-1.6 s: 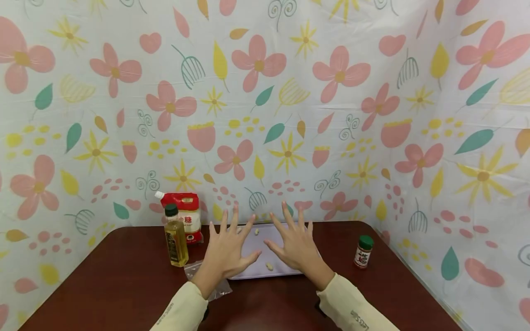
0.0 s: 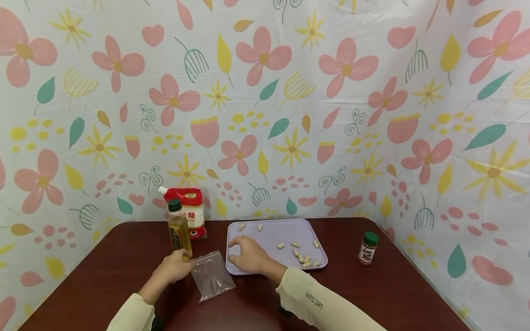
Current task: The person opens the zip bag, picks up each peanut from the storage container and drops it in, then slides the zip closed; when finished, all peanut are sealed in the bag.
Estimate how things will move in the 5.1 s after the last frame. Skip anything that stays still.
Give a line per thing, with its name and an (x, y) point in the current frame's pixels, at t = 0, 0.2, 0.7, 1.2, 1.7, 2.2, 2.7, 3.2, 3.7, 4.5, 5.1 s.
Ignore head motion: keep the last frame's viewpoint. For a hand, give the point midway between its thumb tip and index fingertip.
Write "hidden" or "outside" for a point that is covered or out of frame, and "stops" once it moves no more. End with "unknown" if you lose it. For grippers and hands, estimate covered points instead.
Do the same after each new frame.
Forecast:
clear plastic zip bag: (212, 276) (212, 275) (211, 273) (203, 279) (206, 277) (217, 264) (231, 264) (238, 265) (251, 262) (257, 261) (262, 261)
left hand: (202, 259) (203, 260) (206, 261) (205, 255) (215, 247) (231, 240) (246, 239) (253, 240) (267, 241) (272, 252) (272, 253)
right hand: (237, 253) (238, 253) (241, 256) (243, 254) (246, 251) (254, 242) (261, 248) (266, 255) (273, 258) stops

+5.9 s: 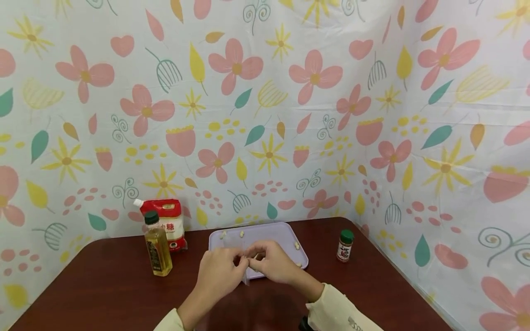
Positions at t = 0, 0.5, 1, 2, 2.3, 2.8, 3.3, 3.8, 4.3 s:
clear plastic zip bag: (243, 264) (241, 250) (242, 245) (245, 247) (241, 244) (243, 244) (240, 246) (237, 248) (241, 259)
left hand: (250, 263) (247, 265) (243, 263) (251, 261) (251, 263) (253, 262) (256, 265) (259, 264) (268, 266)
right hand: (252, 261) (251, 261) (249, 259) (255, 254) (261, 250) (258, 248) (258, 262) (251, 254) (243, 263)

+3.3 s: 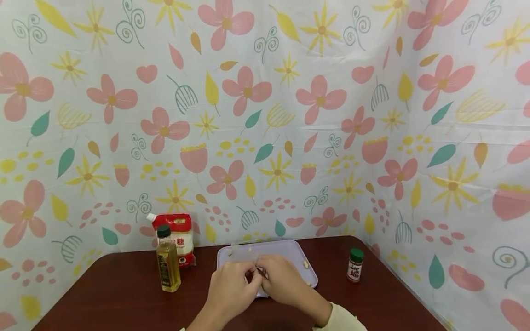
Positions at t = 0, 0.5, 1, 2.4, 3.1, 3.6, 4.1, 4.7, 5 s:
clear plastic zip bag: (248, 258) (246, 260) (250, 272) (234, 276) (233, 273) (226, 270) (221, 274) stops
left hand: (264, 278) (268, 277) (276, 279) (268, 275) (267, 270) (262, 266) (261, 269) (257, 270) (248, 269)
right hand: (266, 276) (259, 267) (252, 276) (248, 280) (251, 272) (250, 278) (248, 279) (244, 273) (252, 266)

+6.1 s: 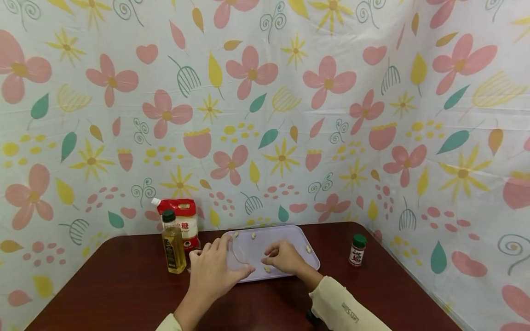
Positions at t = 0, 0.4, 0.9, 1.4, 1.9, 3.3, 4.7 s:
clear plastic zip bag: (226, 258) (228, 258) (228, 258) (229, 259) (232, 260) (237, 263) (239, 263)
peanut in shell: (267, 269) (268, 270) (269, 271) (270, 272) (268, 260) (252, 248) hidden
right hand: (272, 259) (274, 268) (274, 270) (276, 267) (277, 262) (260, 251) (280, 249)

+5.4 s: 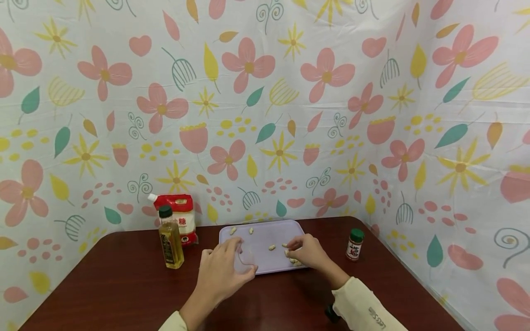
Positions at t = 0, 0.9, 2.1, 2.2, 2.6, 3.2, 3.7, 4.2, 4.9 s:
peanut in shell: hidden (307, 261) (303, 258) (303, 257) (297, 254) (280, 248) (265, 247) (252, 246) hidden
right hand: (295, 251) (314, 259) (313, 261) (313, 259) (305, 255) (288, 250) (273, 248) (260, 248) (267, 250)

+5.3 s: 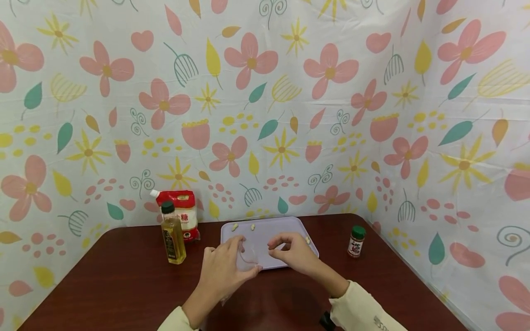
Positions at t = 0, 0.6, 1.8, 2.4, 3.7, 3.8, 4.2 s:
peanut in shell: (298, 260) (298, 260) (298, 260) (297, 259) (291, 246) (291, 245) (284, 244)
right hand: (277, 251) (294, 251) (307, 257) (306, 259) (301, 247) (299, 247) (293, 247)

